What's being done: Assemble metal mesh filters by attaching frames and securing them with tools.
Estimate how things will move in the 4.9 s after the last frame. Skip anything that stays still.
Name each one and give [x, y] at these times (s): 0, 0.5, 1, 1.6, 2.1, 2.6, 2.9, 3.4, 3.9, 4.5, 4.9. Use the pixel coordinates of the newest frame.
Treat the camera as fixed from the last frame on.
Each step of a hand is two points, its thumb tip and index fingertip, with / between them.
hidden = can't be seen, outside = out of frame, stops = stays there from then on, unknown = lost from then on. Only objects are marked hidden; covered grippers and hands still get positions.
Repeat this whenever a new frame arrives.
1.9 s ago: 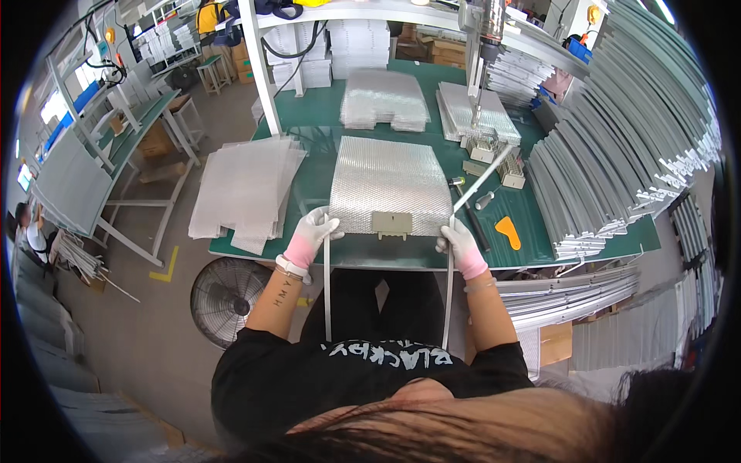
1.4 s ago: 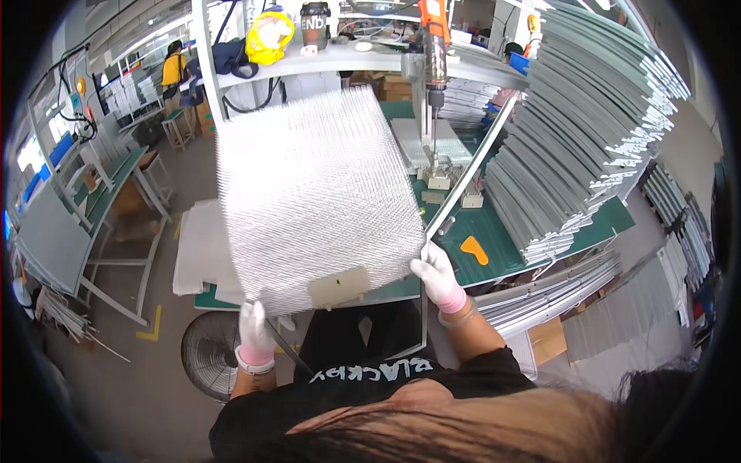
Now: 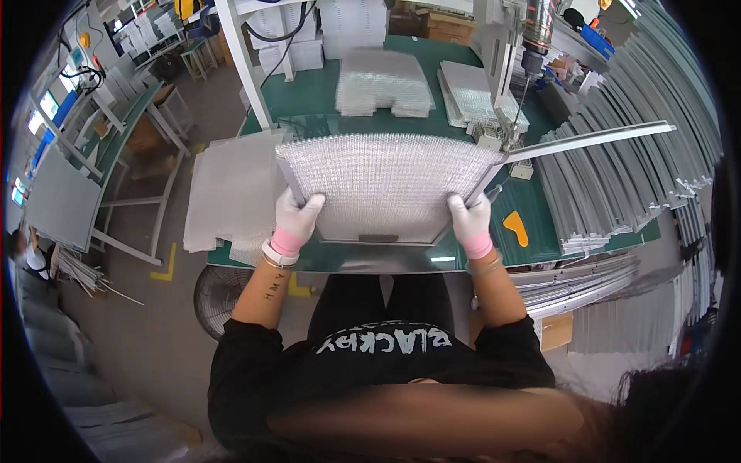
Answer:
metal mesh filter with aluminium frame: [382, 194] [380, 196] [390, 306] [394, 193] [390, 174] [386, 166] [387, 169] [387, 272] [391, 211] [386, 174] [385, 176]
left hand: [317, 195]/[316, 176] [299, 178]/[300, 157] [366, 284]/[380, 254] [306, 209]/[300, 197] [320, 153]/[317, 142] [318, 130]/[313, 122] [310, 137]/[307, 127] [331, 262]/[346, 258] [322, 228]/[328, 206] [309, 158]/[308, 146] [307, 152]/[305, 135]
right hand: [451, 192]/[450, 184] [473, 166]/[468, 155] [482, 329]/[479, 315] [464, 184]/[463, 180] [477, 152]/[477, 144] [402, 216]/[446, 186] [466, 145]/[468, 137] [496, 283]/[482, 271] [490, 195]/[483, 200] [467, 153]/[516, 117] [477, 151]/[534, 113]

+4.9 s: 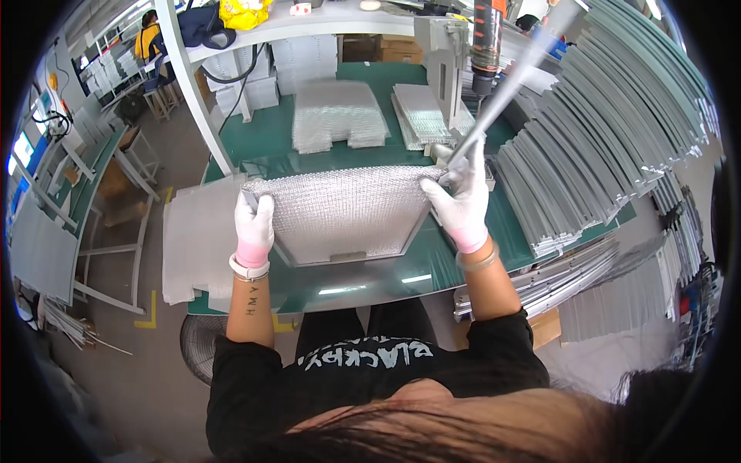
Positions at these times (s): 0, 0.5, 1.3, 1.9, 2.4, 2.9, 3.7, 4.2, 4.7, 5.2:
metal mesh filter with aluminium frame: [345, 216] [358, 245] [347, 238] [347, 243] [363, 238] [358, 237] [357, 222] [364, 218] [330, 222] [330, 217]
orange plastic scraper: [484, 242] [484, 242] [484, 242] [484, 242] [484, 242] [484, 238] [317, 280] [484, 246] [491, 241] [491, 241]
small black-handled mallet: [447, 237] [447, 237] [447, 237] [447, 237] [447, 237] [447, 237] [447, 237] [447, 237] [486, 225] [508, 220]
left hand: [268, 198]/[264, 181] [293, 230]/[293, 224] [302, 209]/[267, 193] [281, 220]/[265, 201] [267, 224]/[254, 205] [275, 220]/[256, 201] [286, 202]/[272, 182] [335, 202]/[361, 177] [422, 235]/[429, 202] [424, 229]/[408, 201]
right hand: [432, 180]/[487, 134] [432, 213]/[387, 200] [387, 214]/[344, 195] [405, 201]/[382, 180] [485, 281]/[492, 262] [490, 249]/[494, 241] [339, 285]/[341, 285] [493, 239]/[507, 226] [489, 250]/[494, 220] [517, 254]/[519, 214]

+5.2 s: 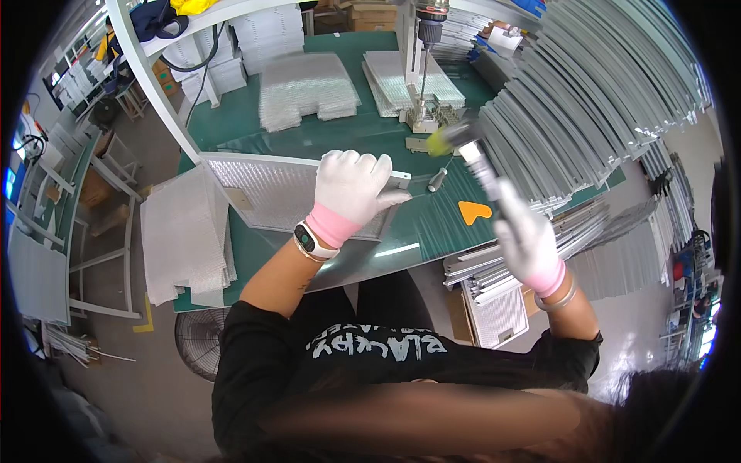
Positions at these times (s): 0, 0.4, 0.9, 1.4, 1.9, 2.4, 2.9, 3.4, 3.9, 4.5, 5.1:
metal mesh filter with aluminium frame: [299, 194] [297, 195] [299, 194] [301, 187] [300, 183] [282, 190] [297, 203] [325, 259] [369, 296] [373, 296] [378, 293]
small black-handled mallet: [491, 185] [444, 207] [425, 220] stops
orange electric screwdriver with screw feeder: [432, 9] [432, 9] [438, 2] [444, 31] [422, 50] [414, 54] [466, 44] [461, 63] [444, 135] [421, 178] [411, 178]
left hand: [401, 199]/[380, 170] [409, 195]/[383, 177] [409, 187]/[392, 192] [410, 176]/[396, 178] [410, 180]/[407, 172] [403, 186]/[403, 181] [401, 216]/[390, 215] [312, 319]/[314, 307] [371, 286]/[359, 278] [372, 290]/[361, 284] [377, 289]/[373, 273]
right hand: [504, 222]/[505, 178] [456, 233]/[451, 198] outside outside [437, 30]/[402, 19] [440, 44]/[360, 6] outside [469, 17]/[443, 12] [463, 105]/[430, 131] [414, 207]/[391, 135] [419, 191]/[378, 137]

